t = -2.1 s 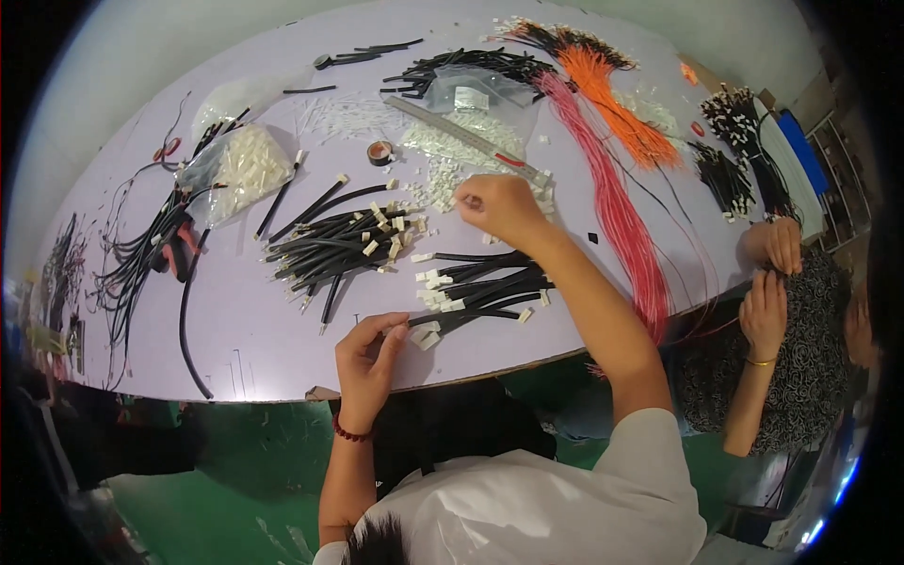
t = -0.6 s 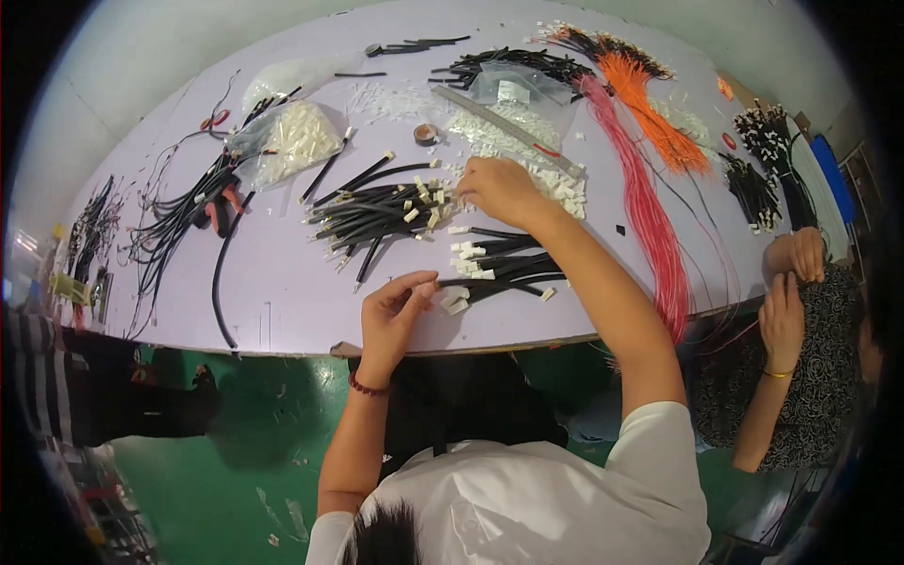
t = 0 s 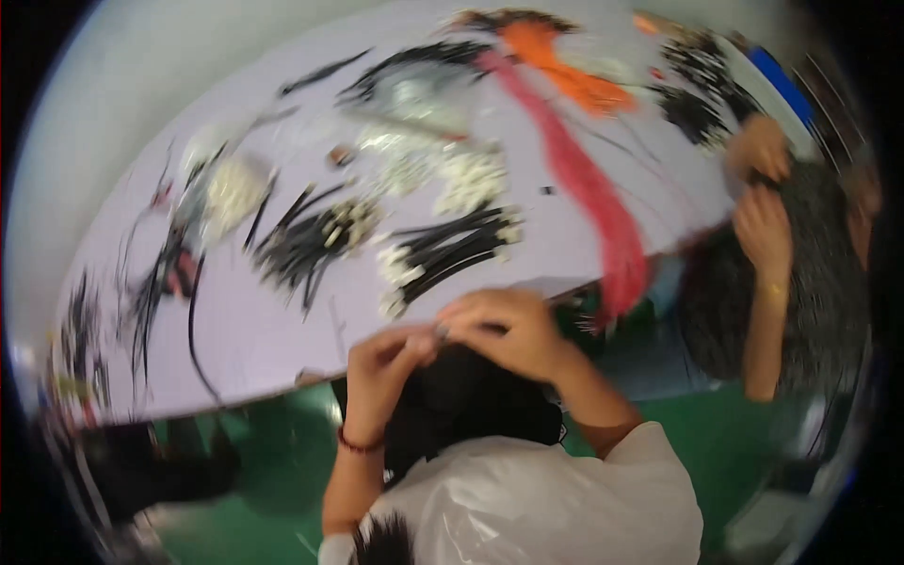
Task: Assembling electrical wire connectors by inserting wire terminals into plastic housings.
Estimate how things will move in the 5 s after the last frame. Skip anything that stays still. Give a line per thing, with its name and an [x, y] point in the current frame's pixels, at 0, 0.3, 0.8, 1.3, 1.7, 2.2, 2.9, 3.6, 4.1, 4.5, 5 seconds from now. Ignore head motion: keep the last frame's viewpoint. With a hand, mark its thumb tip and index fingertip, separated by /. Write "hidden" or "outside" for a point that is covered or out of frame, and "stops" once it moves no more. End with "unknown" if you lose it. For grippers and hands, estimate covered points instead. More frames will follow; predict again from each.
black sleeved cable with white connectors: [487, 329] hidden hidden hidden hidden [507, 398] [514, 389] [511, 399] [523, 384] [521, 399] [532, 399]
left hand: [423, 344]/[430, 334] [445, 385]/[453, 384] [491, 377]/[495, 378] [520, 381]/[521, 380] [509, 386]/[510, 388] [482, 396]/[486, 399] [475, 385]/[478, 372] [458, 397]/[462, 389] [469, 384]/[471, 369] [468, 393]/[471, 382] [483, 399]/[484, 388]
right hand: [456, 334]/[455, 330] [471, 391]/[478, 387] [515, 388]/[516, 383] [543, 386]/[538, 373] [530, 394]/[529, 382] [498, 401]/[493, 388] [494, 389]/[494, 374] [486, 401]/[487, 385] [496, 387]/[497, 374] [494, 395]/[495, 382] [502, 399]/[502, 387]

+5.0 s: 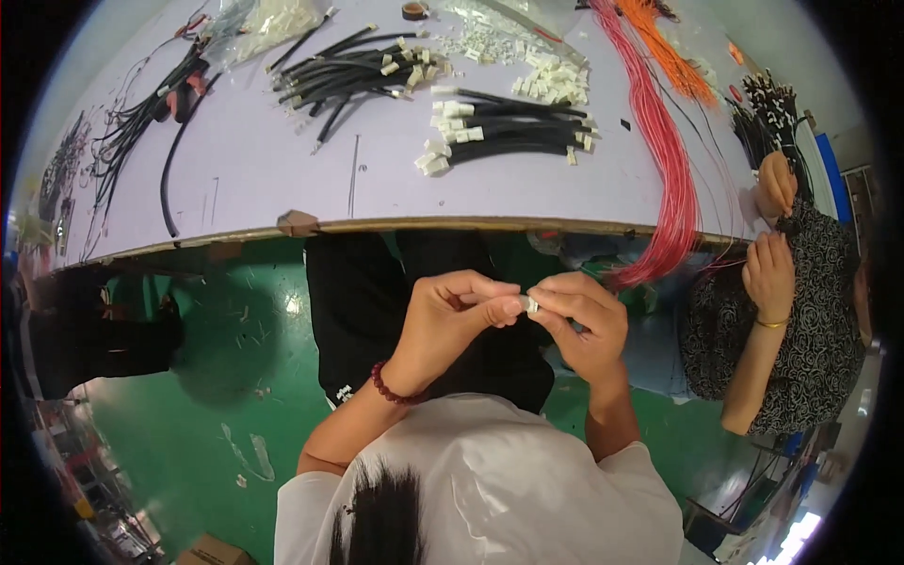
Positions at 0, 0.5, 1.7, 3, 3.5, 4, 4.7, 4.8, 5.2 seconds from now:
black sleeved cable with white connectors: [568, 322] [539, 299] hidden hidden hidden hidden hidden hidden hidden
black sleeved cable with wire terminals: hidden hidden [352, 94] [466, 292] [544, 302] [534, 316] [550, 337] [550, 341] [554, 346]
left hand: [513, 305]/[515, 294] [482, 289]/[482, 279] [347, 100]/[348, 89] [431, 278]/[424, 262] [520, 299]/[515, 244] [504, 287]/[509, 286] [501, 319]/[505, 307] [505, 325]/[503, 306] [513, 338]/[511, 327]
right hand: [531, 312]/[539, 296] [519, 304]/[520, 280] [492, 71]/[485, 73] [505, 322]/[486, 318] [537, 312]/[522, 296] [515, 319]/[516, 295] [523, 319]/[536, 308] [523, 322]/[538, 311] [527, 328]/[537, 317]

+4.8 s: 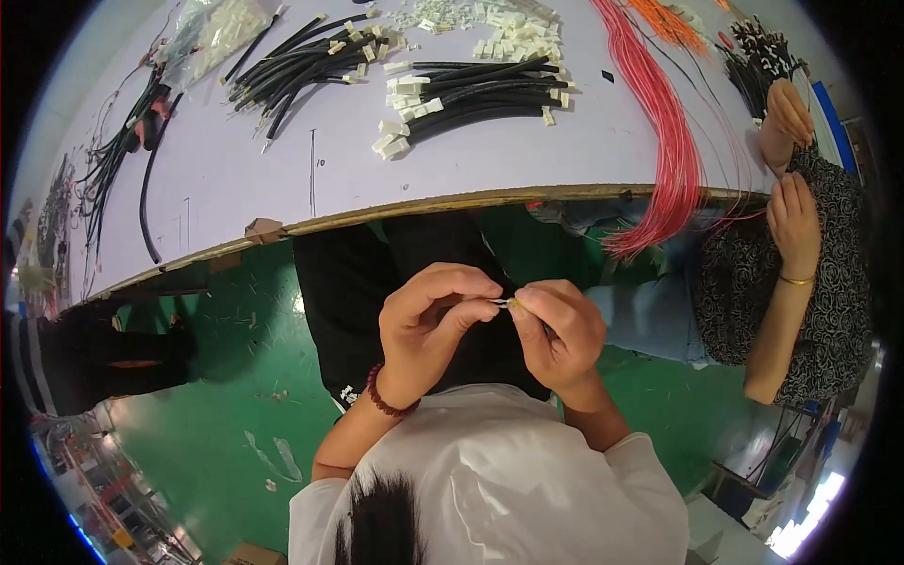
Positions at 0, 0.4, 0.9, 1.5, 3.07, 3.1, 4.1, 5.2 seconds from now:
black sleeved cable with wire terminals: [542, 323] [548, 329] [526, 314] [527, 315] [540, 301] [539, 299] [576, 244] [569, 233]
left hand: [491, 308]/[485, 288] [501, 323]/[495, 312] [482, 299]/[482, 292] [486, 278]/[495, 270] [498, 284]/[489, 286] [498, 285]/[490, 285] [422, 37]/[423, 34] outside
right hand: [512, 303]/[524, 291] [517, 310]/[525, 298] [490, 322]/[496, 305] [518, 282]/[508, 285] [508, 301]/[511, 290] [509, 301]/[510, 291] [570, 220]/[566, 218] [555, 209]/[547, 206]

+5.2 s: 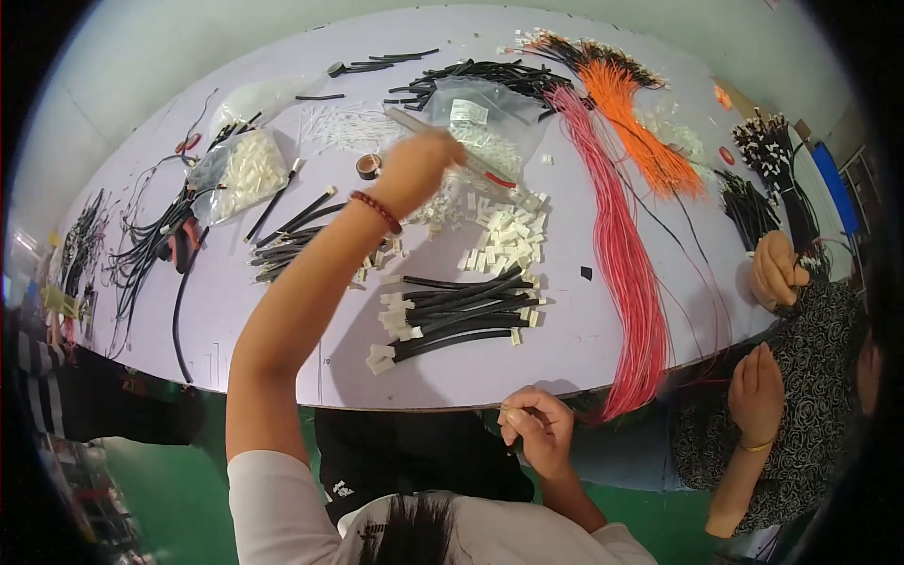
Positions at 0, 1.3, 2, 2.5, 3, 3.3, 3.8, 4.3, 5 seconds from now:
black sleeved cable with wire terminals: [520, 435] [472, 513] [469, 514] [470, 501] [478, 502] [481, 501] [481, 493] [460, 469] [432, 443]
white plastic connector housing: hidden [430, 491] [426, 503] [432, 489] [437, 488] [439, 491] [437, 484] [417, 458] [402, 444]
left hand: [445, 170]/[457, 162] [423, 498]/[429, 482] [422, 506]/[429, 497] [430, 492]/[434, 484] [432, 491]/[438, 485] [433, 490]/[439, 484] [434, 483]/[437, 477] [418, 466]/[421, 452] [389, 443]/[401, 431]
right hand: [512, 415]/[505, 411] [468, 495]/[466, 496] [452, 501]/[456, 504] [450, 500]/[449, 493] [457, 500]/[457, 499] [456, 495]/[458, 497] [453, 492]/[455, 487] [439, 478]/[439, 464] [446, 230]/[445, 226]

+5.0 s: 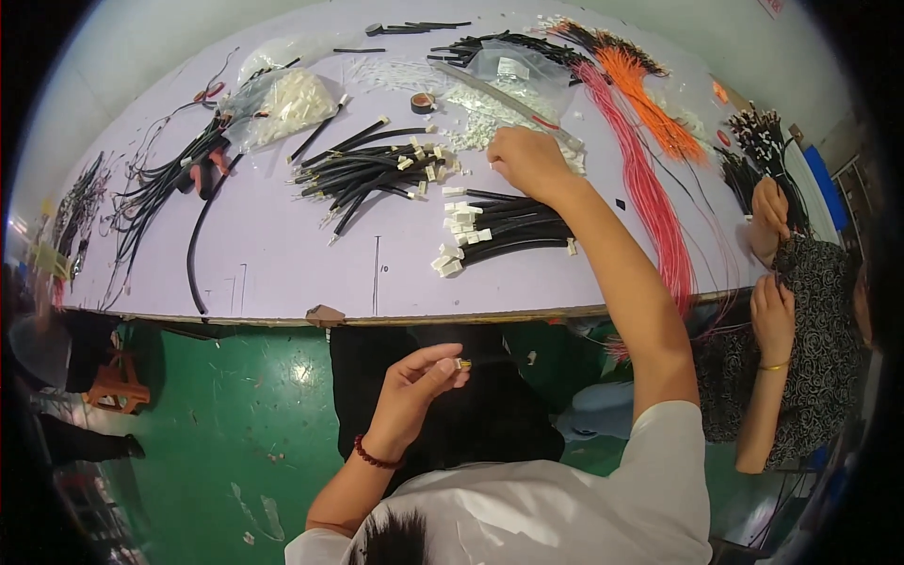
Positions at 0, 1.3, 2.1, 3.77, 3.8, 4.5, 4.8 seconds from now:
black sleeved cable with wire terminals: [492, 360] [552, 400] [551, 410] [531, 232] [536, 236] hidden hidden
black sleeved cable with wire terminals: hidden hidden hidden hidden hidden [537, 373] [513, 414]
white plastic connector housing: [459, 364] [514, 394] [512, 406] [480, 233] [482, 234] hidden hidden
left hand: [446, 363]/[457, 351] [500, 393]/[510, 378] [506, 403]/[505, 379] [369, 153]/[377, 143] [366, 154]/[375, 144] [502, 418]/[524, 410] [475, 388]/[487, 368]
right hand: [498, 162]/[497, 159] [522, 400]/[530, 382] [517, 413]/[521, 400] [515, 230]/[512, 220] [511, 233]/[507, 222] [545, 375]/[527, 351] [520, 414]/[498, 396]

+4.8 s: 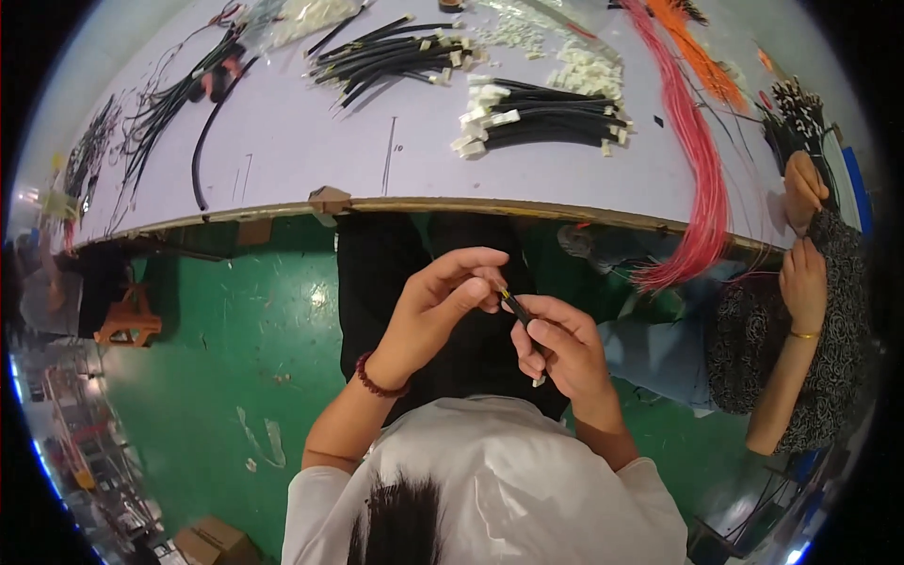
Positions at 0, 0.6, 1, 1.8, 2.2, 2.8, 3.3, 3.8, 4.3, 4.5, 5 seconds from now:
black sleeved cable with wire terminals: [527, 322] [535, 335] [525, 332] [524, 363] [535, 346] [554, 325] [615, 268] [619, 267] [577, 294] [562, 317] [548, 325]
white plastic connector housing: hidden hidden hidden hidden hidden hidden hidden hidden [553, 261] [539, 274] [511, 301]
left hand: [486, 282]/[502, 264] [491, 319]/[500, 297] [498, 335]/[499, 318] [504, 365]/[487, 374] [496, 335]/[492, 332] [515, 305]/[514, 297] [560, 130]/[566, 108] [534, 90]/[558, 66] [549, 263]/[562, 245] [519, 274]/[530, 251] [495, 280]/[508, 261]
right hand: [534, 324]/[511, 302] [513, 324]/[523, 312] [517, 330]/[522, 323] [524, 347]/[531, 351] [507, 340]/[511, 330] [533, 316]/[539, 309] [613, 263]/[614, 256] [616, 259]/[617, 252] [582, 274]/[576, 274] [560, 301]/[554, 300] [545, 306]/[540, 308]

